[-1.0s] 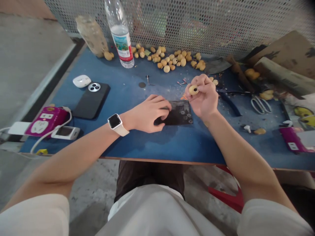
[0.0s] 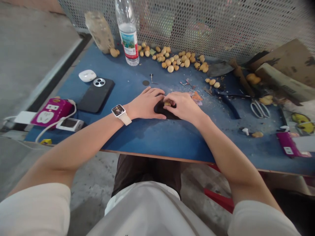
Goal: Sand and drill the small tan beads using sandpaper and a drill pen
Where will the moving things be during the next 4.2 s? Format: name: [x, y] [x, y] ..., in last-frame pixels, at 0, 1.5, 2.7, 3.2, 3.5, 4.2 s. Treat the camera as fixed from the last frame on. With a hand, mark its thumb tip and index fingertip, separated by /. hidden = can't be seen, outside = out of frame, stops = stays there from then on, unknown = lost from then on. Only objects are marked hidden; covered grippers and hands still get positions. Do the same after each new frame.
small tan gourd-shaped bead: [168, 104] [177, 104] [174, 101] [172, 99] stops
left hand: [165, 117]/[165, 103] [162, 113]/[169, 90] [167, 115]/[169, 93] stops
right hand: [166, 106]/[165, 106] [176, 109]/[176, 106] [174, 105]/[169, 100] [171, 103]/[168, 102] [168, 99]/[168, 99] [167, 101]/[167, 100]

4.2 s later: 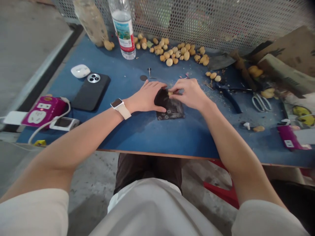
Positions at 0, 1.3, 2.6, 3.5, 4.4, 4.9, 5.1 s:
small tan gourd-shaped bead: [171, 94] [178, 85] [171, 96] [171, 97] [172, 102] [174, 108] [170, 101]
left hand: [166, 113]/[169, 90] [166, 113]/[169, 87] [166, 112]/[167, 96] [163, 114]/[167, 93] [165, 114]/[168, 96] stops
right hand: [167, 97]/[167, 97] [170, 89]/[170, 82] [166, 98]/[167, 96] [165, 98]/[167, 97] [168, 105]/[171, 103] [167, 112]/[171, 109] [165, 107]/[170, 105]

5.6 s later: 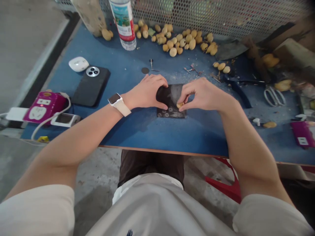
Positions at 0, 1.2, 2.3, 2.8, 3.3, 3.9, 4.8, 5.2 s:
small tan gourd-shaped bead: [180, 105] [180, 110] [180, 107] [181, 107] [179, 104] [181, 99] [179, 101] [177, 104]
right hand: [173, 110]/[178, 107] [175, 114]/[180, 111] [176, 114]/[179, 112] [180, 113]/[177, 111] [181, 108]/[175, 109] [180, 99]/[175, 99] [175, 103]/[173, 102] [174, 107]/[173, 107]

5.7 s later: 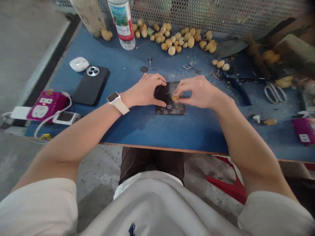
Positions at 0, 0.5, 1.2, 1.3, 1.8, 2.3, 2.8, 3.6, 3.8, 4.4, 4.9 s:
small tan gourd-shaped bead: [175, 98] [175, 100] [176, 107] [176, 108] [180, 88] [179, 84] [178, 87] [170, 90] [174, 100] [173, 93] [175, 104]
right hand: [174, 101]/[173, 103] [174, 102]/[170, 104] [174, 109]/[175, 109] [174, 109]/[175, 109] [176, 93]/[174, 89] [175, 90]/[174, 81] [173, 93]/[173, 85] [169, 93]/[164, 92] [171, 101]/[169, 102] [169, 98]/[169, 98] [169, 105]/[171, 104]

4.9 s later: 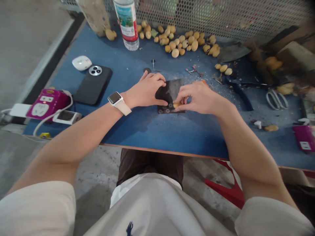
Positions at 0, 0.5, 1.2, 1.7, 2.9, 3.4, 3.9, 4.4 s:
small tan gourd-shaped bead: [177, 105] [176, 97] [176, 103] [175, 103] [174, 101] [174, 106] [172, 96] [172, 89]
right hand: [170, 106]/[173, 106] [172, 102]/[174, 101] [171, 107]/[173, 105] [170, 107]/[172, 106] [172, 106]/[172, 105] [170, 108]/[170, 107] [167, 99]/[167, 98] [168, 94]/[169, 93]

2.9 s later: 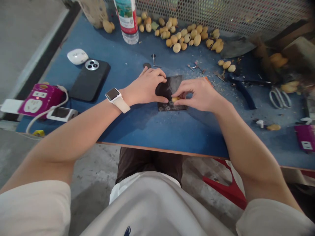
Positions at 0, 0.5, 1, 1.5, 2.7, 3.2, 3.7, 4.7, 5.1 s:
black sandpaper sheet with brown backing: [170, 93] [171, 93] [171, 95] [171, 95] [172, 94] [173, 96] [174, 101] [174, 99] [173, 98]
small tan gourd-shaped bead: [175, 100] [174, 105] [172, 95] [172, 87] [174, 85] [173, 94] [189, 74] [188, 70] [187, 71]
left hand: [168, 100]/[168, 86] [168, 101]/[168, 86] [168, 102]/[168, 86] [168, 101]/[168, 85] [169, 101]/[168, 82] [169, 101]/[165, 82] [171, 109]/[172, 85] stops
right hand: [173, 105]/[172, 104] [171, 107]/[170, 106] [168, 97]/[167, 96] [169, 93]/[169, 91] [168, 91]/[170, 88] [167, 98]/[171, 94] [192, 75]/[188, 69] [191, 69]/[184, 66] [189, 72]/[184, 70]

